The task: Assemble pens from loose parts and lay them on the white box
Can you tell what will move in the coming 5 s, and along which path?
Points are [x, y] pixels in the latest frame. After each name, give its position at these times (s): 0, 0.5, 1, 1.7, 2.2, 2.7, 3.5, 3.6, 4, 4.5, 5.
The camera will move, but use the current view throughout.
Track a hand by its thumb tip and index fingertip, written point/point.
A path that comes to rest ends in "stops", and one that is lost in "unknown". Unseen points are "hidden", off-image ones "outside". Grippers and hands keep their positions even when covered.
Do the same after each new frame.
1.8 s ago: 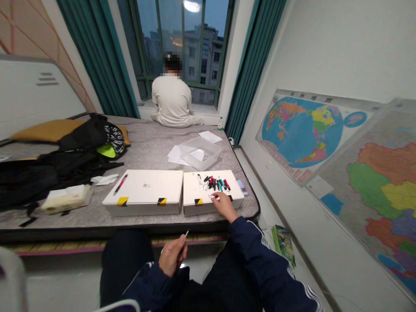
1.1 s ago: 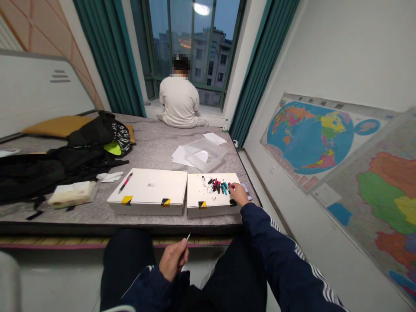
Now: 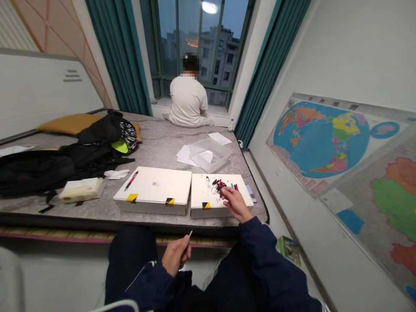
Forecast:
teal pen with refill: [187, 243] [196, 250] [198, 250] [200, 248] [202, 249] [202, 253] [202, 254] [202, 254] [202, 254] [202, 256] [204, 258]
black pen grip section: [222, 192] [211, 237] [209, 241] [206, 243] [208, 242] hidden hidden hidden hidden hidden hidden
left hand: [187, 235]/[188, 256] [199, 243]/[198, 266] [201, 245]/[199, 268] [200, 248]/[207, 253] [203, 253]/[208, 244] [204, 256]/[208, 249] [205, 255]/[210, 248] [205, 254]/[210, 248] [206, 254]/[208, 248] [209, 256]/[209, 256] [209, 258]/[208, 260]
right hand: [222, 190]/[220, 190] [218, 234]/[215, 224] [216, 238]/[213, 228] [209, 244]/[206, 237] [208, 243]/[208, 238] [207, 244]/[215, 255] [208, 246]/[212, 252] [209, 248]/[210, 244] [212, 245]/[215, 247] [213, 250]/[212, 244] [212, 252]/[212, 246]

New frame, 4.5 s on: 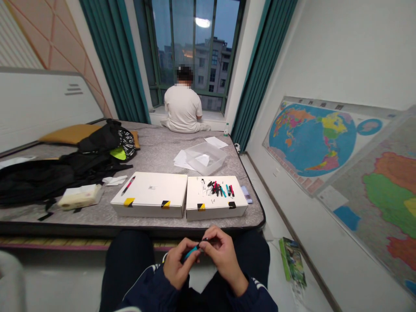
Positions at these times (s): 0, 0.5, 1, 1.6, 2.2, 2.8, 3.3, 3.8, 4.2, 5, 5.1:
teal pen with refill: [192, 250] [194, 252] [192, 253] [196, 246] [203, 239] [212, 238] [202, 247] [201, 252] [192, 241] [182, 228] [181, 229]
left hand: [199, 250]/[199, 251] [199, 252]/[199, 255] [199, 250]/[197, 255] [196, 247]/[200, 250] [182, 235]/[202, 236] [203, 253]/[207, 243] [202, 246]/[203, 244] [205, 251]/[201, 245] [194, 240]/[193, 235] [182, 230]/[175, 227] [181, 230]/[174, 227]
right hand: [202, 243]/[202, 239] [200, 245]/[202, 240] [200, 245]/[201, 240] [202, 241]/[198, 233] [214, 227]/[214, 224] [224, 221]/[222, 219] [206, 235]/[207, 231] [233, 203]/[232, 202] [234, 197]/[234, 197] [208, 227]/[205, 227] [207, 228]/[204, 228]

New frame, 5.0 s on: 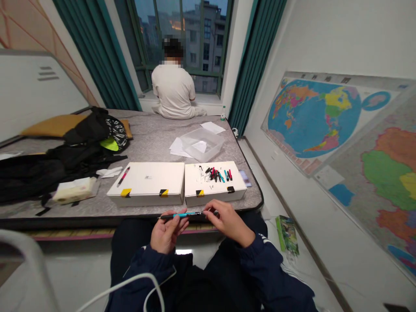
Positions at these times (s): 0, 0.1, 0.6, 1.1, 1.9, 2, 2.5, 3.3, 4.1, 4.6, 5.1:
black pen top with clip: [208, 212] [206, 214] [201, 214] [198, 214] [196, 218] [196, 218] [196, 219] [198, 221] [199, 223] [196, 222] [195, 225]
left hand: [180, 218]/[173, 215] [179, 218]/[172, 215] [178, 218]/[172, 216] [178, 217]/[172, 215] [180, 214]/[176, 213] [181, 215]/[177, 213] [182, 218]/[179, 214] [186, 221]/[182, 217] [184, 223]/[180, 218] stops
right hand: [206, 214]/[203, 214] [204, 215]/[202, 215] [204, 216]/[201, 217] [204, 211]/[202, 213] [202, 217]/[201, 225] [203, 217]/[202, 228] [204, 218]/[201, 231] [208, 212]/[202, 225] [204, 216]/[200, 227] [206, 220]/[200, 227] [204, 221]/[200, 231]

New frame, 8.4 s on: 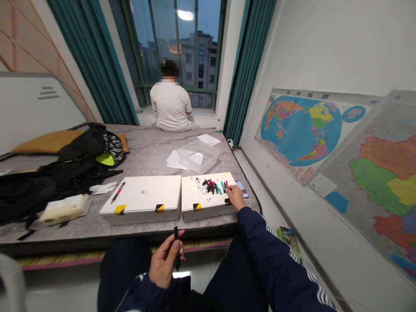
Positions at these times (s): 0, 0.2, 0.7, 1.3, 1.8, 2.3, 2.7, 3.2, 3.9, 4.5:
teal pen with refill: [177, 248] [179, 243] [192, 250] [191, 255] [200, 257] [202, 258] [202, 251] [187, 255] [194, 260] [193, 255]
small metal pen tip: hidden [218, 195] [200, 232] [202, 239] [209, 247] hidden hidden hidden hidden hidden
left hand: [179, 241]/[182, 232] [182, 241]/[187, 233] [192, 249]/[196, 240] [195, 251]/[197, 241] [196, 260]/[203, 247] [197, 264]/[204, 252] [197, 254]/[200, 251] [179, 260]/[185, 252] [187, 253]/[190, 257] [188, 256]/[193, 251]
right hand: [227, 189]/[226, 189] [219, 197]/[217, 197] [204, 230]/[201, 228] [206, 237]/[204, 240] [210, 245]/[209, 243] [209, 245]/[215, 257] [215, 239]/[217, 250] [210, 238]/[210, 255] [216, 240]/[217, 256] [212, 238]/[217, 256]

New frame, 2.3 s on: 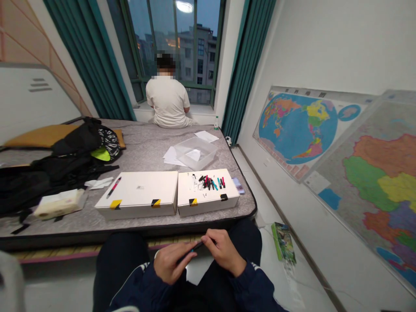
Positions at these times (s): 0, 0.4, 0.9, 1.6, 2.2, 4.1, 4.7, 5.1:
teal pen with refill: [194, 248] [195, 242] [184, 243] [190, 248] [188, 244] [137, 183] [141, 183] [131, 184]
left hand: [191, 256]/[198, 244] [191, 246]/[194, 243] [173, 252]/[179, 244] [181, 244]/[184, 249] [182, 248]/[188, 244] [145, 182]/[139, 184] [140, 189]/[135, 190] [130, 189]/[126, 191]
right hand: [202, 237]/[209, 249] [209, 232]/[210, 242] [204, 231]/[204, 247] [209, 233]/[211, 248] [206, 231]/[211, 248] [208, 223]/[209, 241] [213, 224]/[214, 240] [210, 227]/[212, 243]

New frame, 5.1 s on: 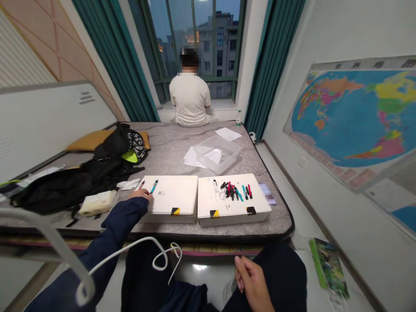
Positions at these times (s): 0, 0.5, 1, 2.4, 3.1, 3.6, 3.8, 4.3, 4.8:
teal pen with refill: [153, 189] [144, 191] stops
teal pen barrel: [245, 192] [245, 192] [245, 192] [217, 248] [198, 295] [191, 285] [193, 286] [193, 292] [190, 290]
left hand: [151, 195]/[149, 196] [141, 196]/[139, 197] [198, 219]/[202, 218] [201, 285]/[203, 274] outside/[205, 293] outside/[196, 292] outside/[197, 291] [192, 304]/[195, 291] [187, 299]/[191, 288]
right hand: [236, 259]/[239, 279] [221, 262]/[226, 282] [237, 227]/[242, 239] [227, 259]/[227, 260] outside [234, 244]/[233, 246] [236, 223]/[234, 221] [229, 209]/[231, 205] [230, 208]/[229, 207]

